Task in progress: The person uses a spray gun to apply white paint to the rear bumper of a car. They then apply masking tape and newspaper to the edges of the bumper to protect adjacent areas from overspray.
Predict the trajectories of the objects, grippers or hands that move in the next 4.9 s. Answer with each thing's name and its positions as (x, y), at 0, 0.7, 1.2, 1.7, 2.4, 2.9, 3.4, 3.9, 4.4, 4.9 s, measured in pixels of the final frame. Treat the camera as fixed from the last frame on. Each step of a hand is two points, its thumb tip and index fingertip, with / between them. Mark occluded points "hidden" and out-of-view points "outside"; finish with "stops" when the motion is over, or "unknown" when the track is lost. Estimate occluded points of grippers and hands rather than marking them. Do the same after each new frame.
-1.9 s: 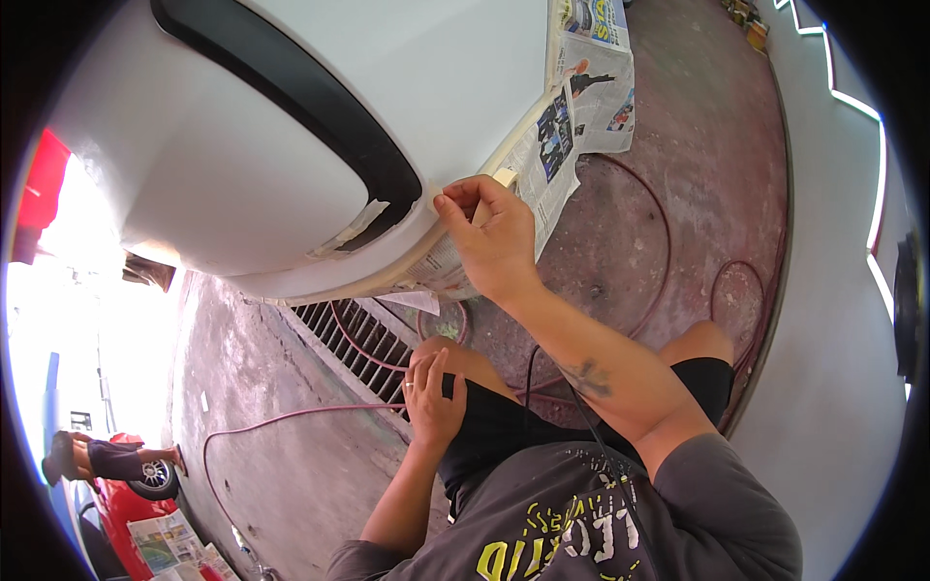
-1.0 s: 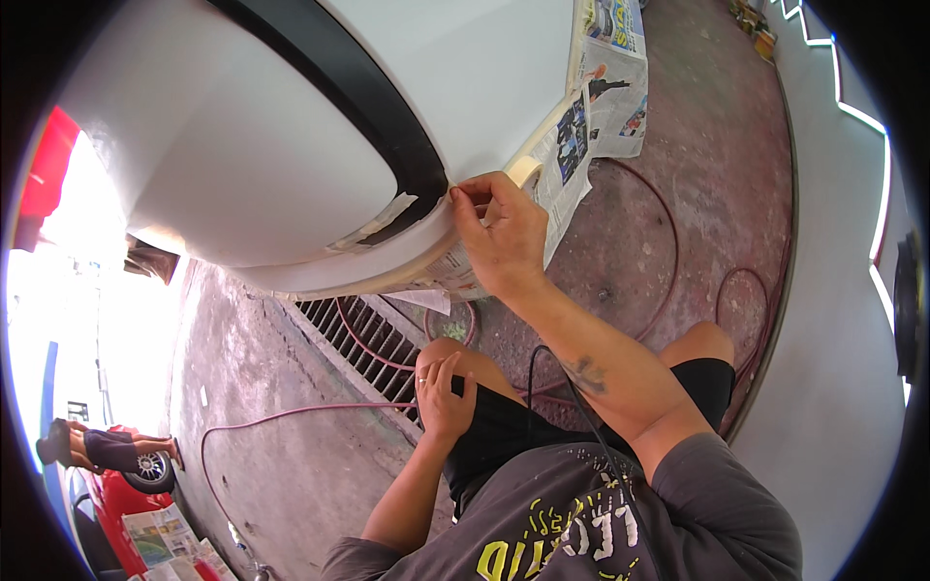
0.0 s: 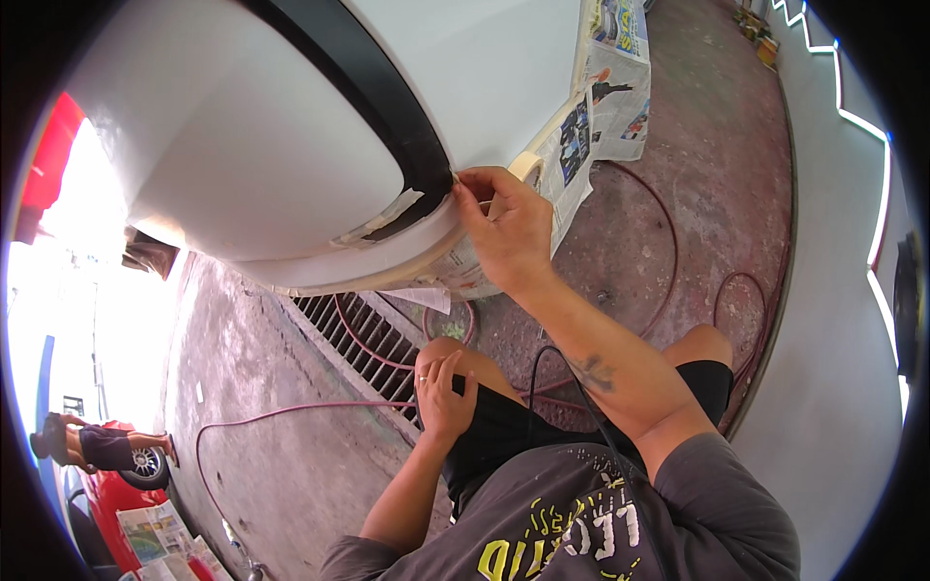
roll of beige masking tape: (525, 174) (526, 179) (524, 199) (517, 227) (641, 269) (658, 264) (654, 255) (660, 255) (662, 256) (634, 258)
right hand: (460, 189)/(462, 178) (446, 198)/(452, 174) (443, 218)/(457, 194) (438, 256)/(454, 199) (607, 269)/(610, 253) (624, 261)/(627, 245) (619, 253)/(624, 235) (625, 253)/(630, 235) (629, 253)/(632, 234) (617, 261)/(620, 243)

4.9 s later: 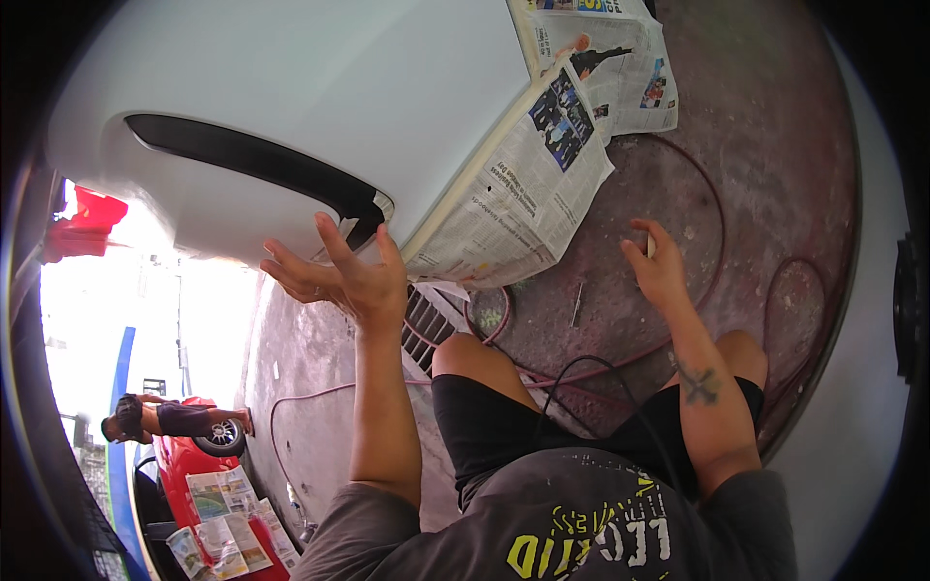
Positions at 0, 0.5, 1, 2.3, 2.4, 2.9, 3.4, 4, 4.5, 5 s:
roll of beige masking tape: (650, 244) (634, 257) (571, 266) (511, 283) (511, 285) (510, 291) (488, 296) (499, 274) (410, 245) (404, 243)
small piece of masking tape: hidden hidden hidden hidden hidden hidden (479, 295) (391, 251) (386, 242) (382, 213)
left hand: (383, 226)/(318, 208) (388, 212)/(364, 155) (425, 320)/(413, 310) (493, 314)/(469, 273) (490, 311)/(472, 275) (501, 311)/(496, 304) (484, 305)/(482, 305) (380, 264)/(391, 256) stops
right hand: (627, 248)/(635, 228) (619, 265)/(635, 229) (568, 287)/(568, 259) (520, 329)/(501, 295) (519, 330)/(501, 296) (515, 300)/(502, 268) (493, 266)/(477, 245) (501, 222)/(505, 219) (386, 255)/(400, 241) (380, 221)/(391, 220)

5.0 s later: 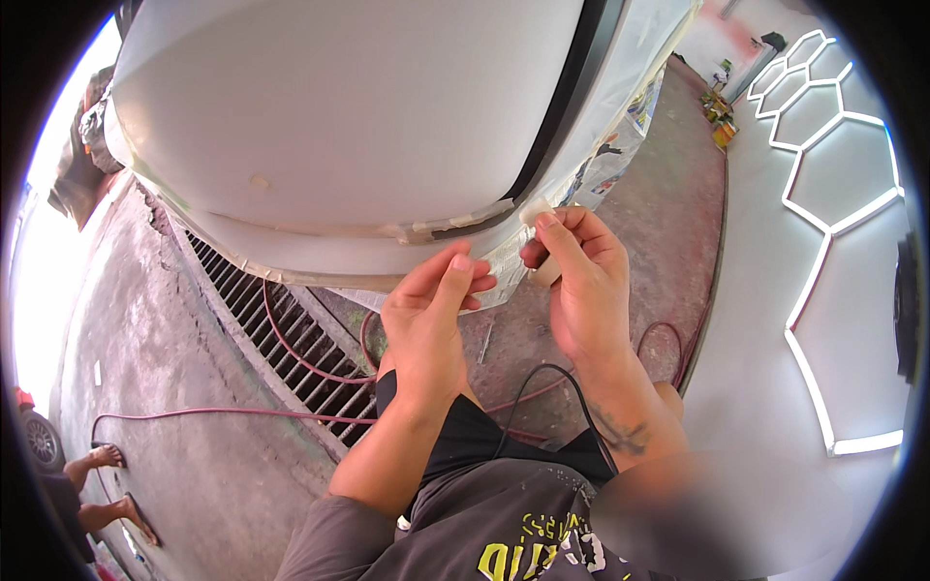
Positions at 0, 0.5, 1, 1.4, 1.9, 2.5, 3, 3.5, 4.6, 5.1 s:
roll of beige masking tape: (558, 256) (554, 234) (560, 230) (559, 225) (559, 222) (560, 222) (560, 223) (562, 222) (564, 231) (580, 253)
small piece of masking tape: (533, 212) (507, 207) (506, 202) (507, 198) (504, 198) (506, 197) (507, 196) (507, 197) (519, 198) (515, 200)
left hand: (463, 260)/(471, 249) (473, 243)/(478, 237) (493, 228)/(495, 215) (494, 224)/(495, 207) (493, 223)/(495, 209) (493, 221)/(496, 210) (496, 222)/(496, 211) (492, 226)/(495, 208) (504, 256)/(503, 197) (496, 261)/(484, 206)
right hand: (539, 220)/(532, 223) (526, 208)/(520, 220) (519, 204)/(514, 217) (519, 202)/(514, 217) (523, 203)/(516, 217) (524, 197)/(518, 219) (524, 202)/(521, 219) (523, 205)/(517, 217) (524, 201)/(518, 211) (558, 236)/(553, 244)

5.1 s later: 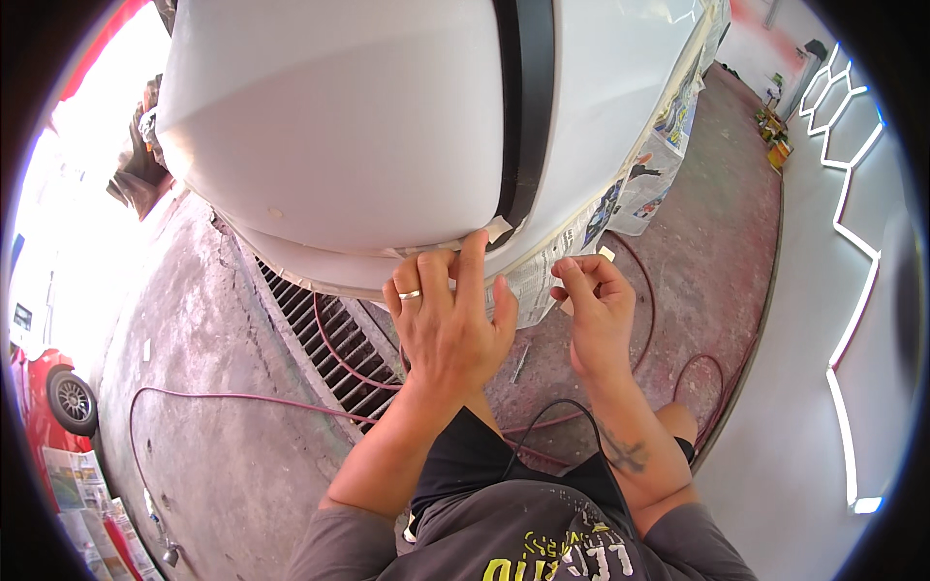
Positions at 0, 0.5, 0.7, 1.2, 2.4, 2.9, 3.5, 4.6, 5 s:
roll of beige masking tape: (587, 279) (611, 307) (622, 309) (629, 348) (592, 379) (587, 331) (581, 360) (556, 395) (626, 331)
left hand: (494, 284)/(479, 233) (475, 281)/(470, 240) (466, 281)/(465, 244) (488, 274)/(490, 222) (477, 302)/(495, 265) (555, 363)/(550, 342) (566, 386)/(569, 360) (546, 404)/(537, 395) (466, 321)/(454, 320)
right hand: (564, 262)/(561, 270) (600, 290)/(592, 293) (608, 291)/(603, 298) (622, 327)/(617, 332) (583, 376)/(596, 352) (581, 370)/(584, 324) (563, 386)/(564, 352) (554, 425)/(551, 408) (603, 341)/(590, 318)

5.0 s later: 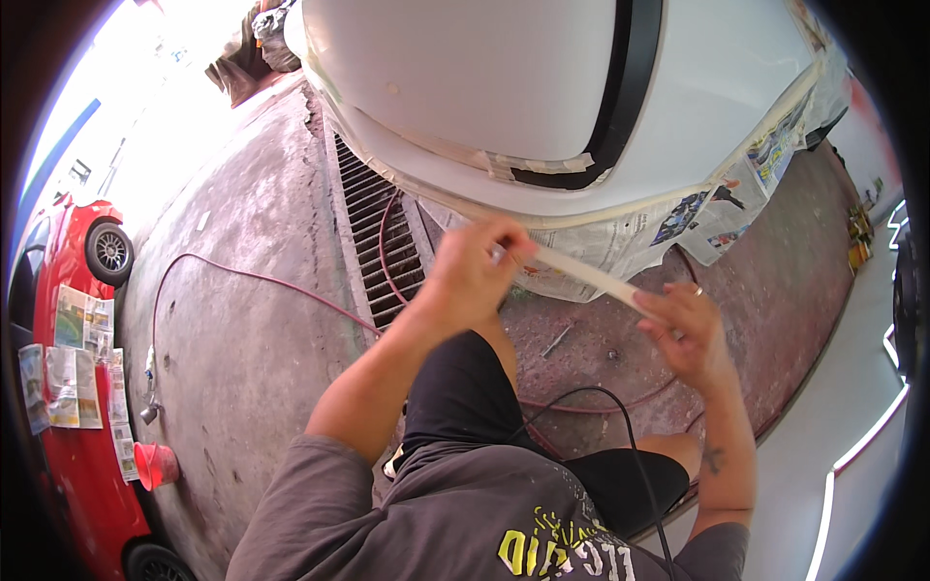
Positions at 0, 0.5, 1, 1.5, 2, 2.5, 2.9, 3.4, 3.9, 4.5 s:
roll of beige masking tape: (671, 317) (701, 244) (701, 241) (705, 227) (699, 204) (694, 203) (688, 226) (684, 232) (704, 213) (692, 354)
left hand: (529, 249)/(518, 245) (496, 169)/(486, 171) (493, 166)/(471, 165) (515, 180)/(476, 181) (572, 171)/(533, 100) (586, 169)/(551, 102) (587, 166)/(556, 93) (577, 171)/(551, 93) (583, 171)/(566, 80) (542, 173)/(485, 96)
right hand: (647, 320)/(642, 289) (691, 238)/(680, 213) (691, 239)/(677, 213) (702, 230)/(672, 197) (699, 206)/(669, 178) (693, 208)/(665, 177) (681, 234)/(665, 199) (676, 240)/(668, 206) (702, 222)/(703, 217) (696, 341)/(700, 316)

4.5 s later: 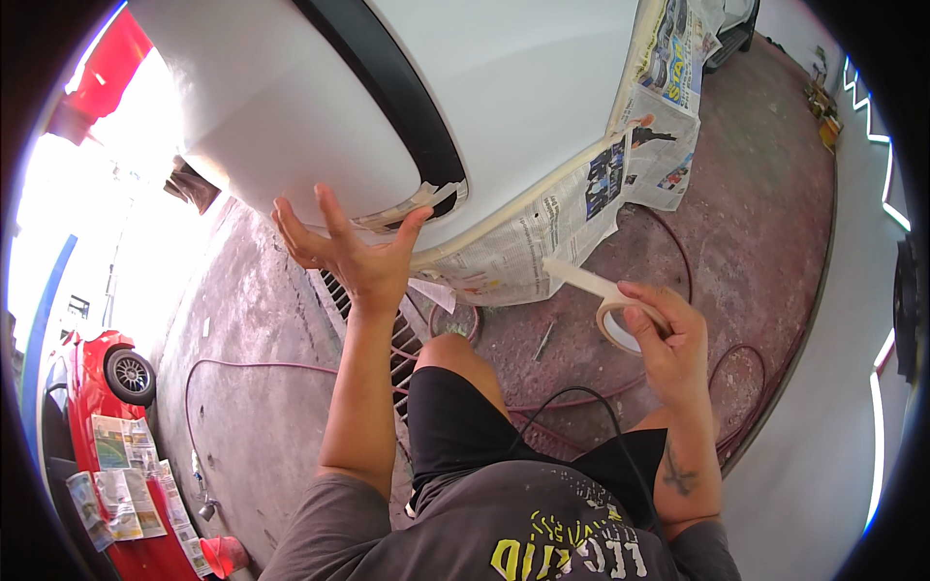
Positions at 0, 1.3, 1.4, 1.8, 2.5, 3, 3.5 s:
roll of beige masking tape: (632, 324) (568, 212) (569, 209) (568, 205) (564, 183) (558, 192) (618, 345)
left hand: (422, 206)/(322, 178) (391, 227)/(384, 223) (392, 227)/(384, 222) (392, 225)/(380, 232) (451, 202)/(356, 167) (464, 189)/(352, 154) (461, 190)/(339, 174)
right hand: (632, 309)/(629, 281) (566, 216)/(529, 195) (564, 213)/(529, 193) (569, 209)/(531, 192) (563, 190)/(523, 170) (558, 203)/(521, 179) (596, 332)/(596, 309)

